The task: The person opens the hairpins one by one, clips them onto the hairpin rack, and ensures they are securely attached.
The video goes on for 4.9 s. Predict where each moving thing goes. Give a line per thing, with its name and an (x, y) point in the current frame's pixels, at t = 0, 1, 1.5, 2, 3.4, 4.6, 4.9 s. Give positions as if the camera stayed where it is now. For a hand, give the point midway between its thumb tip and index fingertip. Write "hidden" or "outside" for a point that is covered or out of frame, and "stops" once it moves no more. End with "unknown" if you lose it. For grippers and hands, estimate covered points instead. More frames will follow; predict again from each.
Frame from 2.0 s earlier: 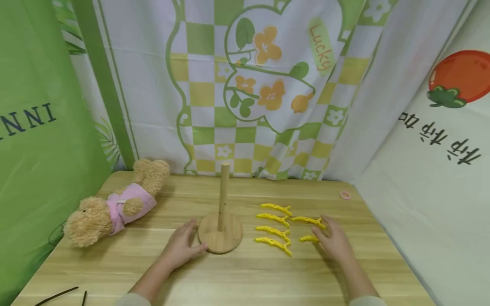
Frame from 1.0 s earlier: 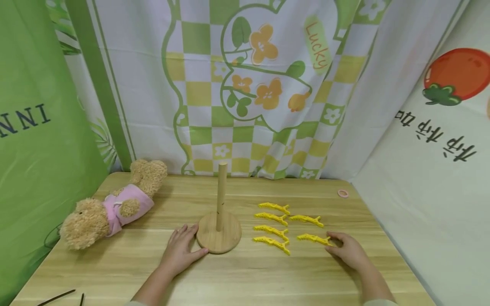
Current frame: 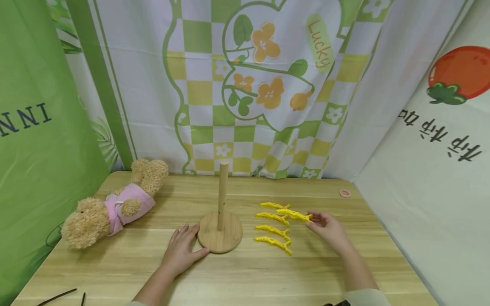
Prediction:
yellow hairpin: (294, 214) (240, 215) (228, 217) (225, 219) stops
right hand: (308, 217) (254, 216) (243, 216) (240, 215) (288, 238) (289, 245) (290, 240)

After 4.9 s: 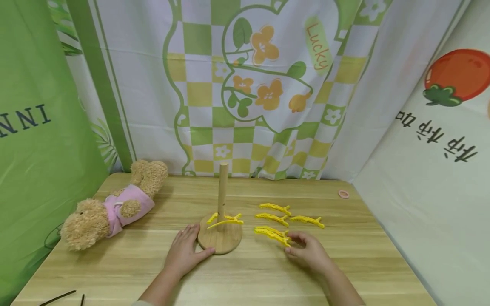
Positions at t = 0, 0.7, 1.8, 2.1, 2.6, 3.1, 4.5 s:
yellow hairpin: (273, 235) (253, 208) (224, 211) stops
right hand: (289, 240) (270, 210) (239, 209) (240, 210) (254, 208) (294, 207) (320, 219)

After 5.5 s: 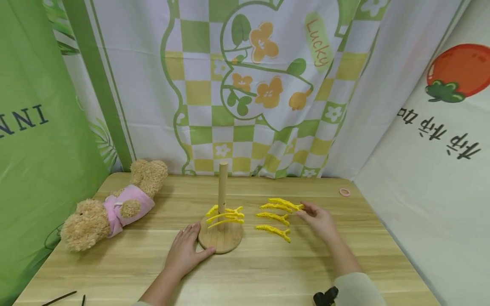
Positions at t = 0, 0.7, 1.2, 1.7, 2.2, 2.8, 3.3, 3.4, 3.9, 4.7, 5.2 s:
yellow hairpin: (286, 203) (244, 203) (227, 202) (226, 206) stops
yellow hairpin: (273, 229) (273, 229) (273, 229) (273, 229) (273, 229) (273, 229) (273, 229) (273, 229) (273, 230) (268, 208) (254, 193)
right hand: (301, 206) (260, 204) (243, 201) (242, 202) (260, 200) (285, 220) (287, 230) (287, 231) (286, 233) (284, 212) (271, 196)

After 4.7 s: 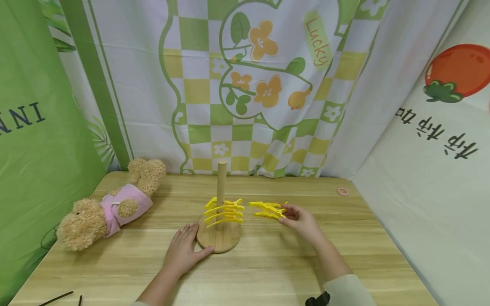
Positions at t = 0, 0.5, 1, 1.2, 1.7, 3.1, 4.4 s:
yellow hairpin: (267, 207) (253, 192) (233, 193) (226, 195) (224, 197) stops
right hand: (283, 212) (270, 195) (251, 194) (244, 194) (242, 196) (283, 209) (285, 216)

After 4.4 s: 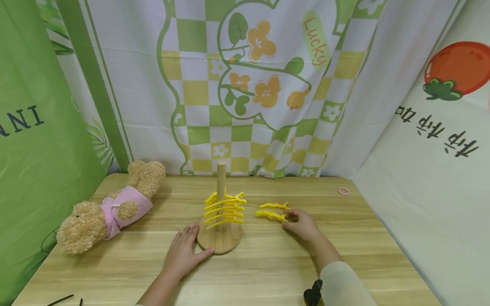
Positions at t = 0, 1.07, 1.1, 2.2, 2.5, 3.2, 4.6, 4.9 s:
yellow hairpin: (271, 215) (254, 185) (252, 185) (224, 190) stops
right hand: (285, 216) (271, 189) (270, 189) (243, 190) (242, 190) (263, 180) (286, 209) (286, 208)

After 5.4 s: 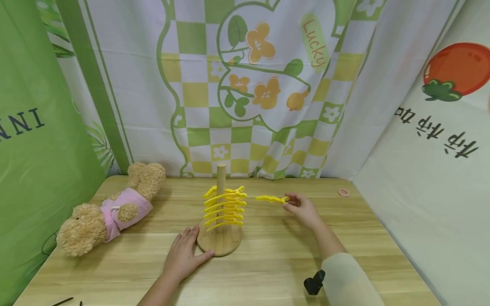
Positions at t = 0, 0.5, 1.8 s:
yellow hairpin: (273, 199) (265, 183) (226, 182)
right hand: (286, 199) (284, 184) (245, 182)

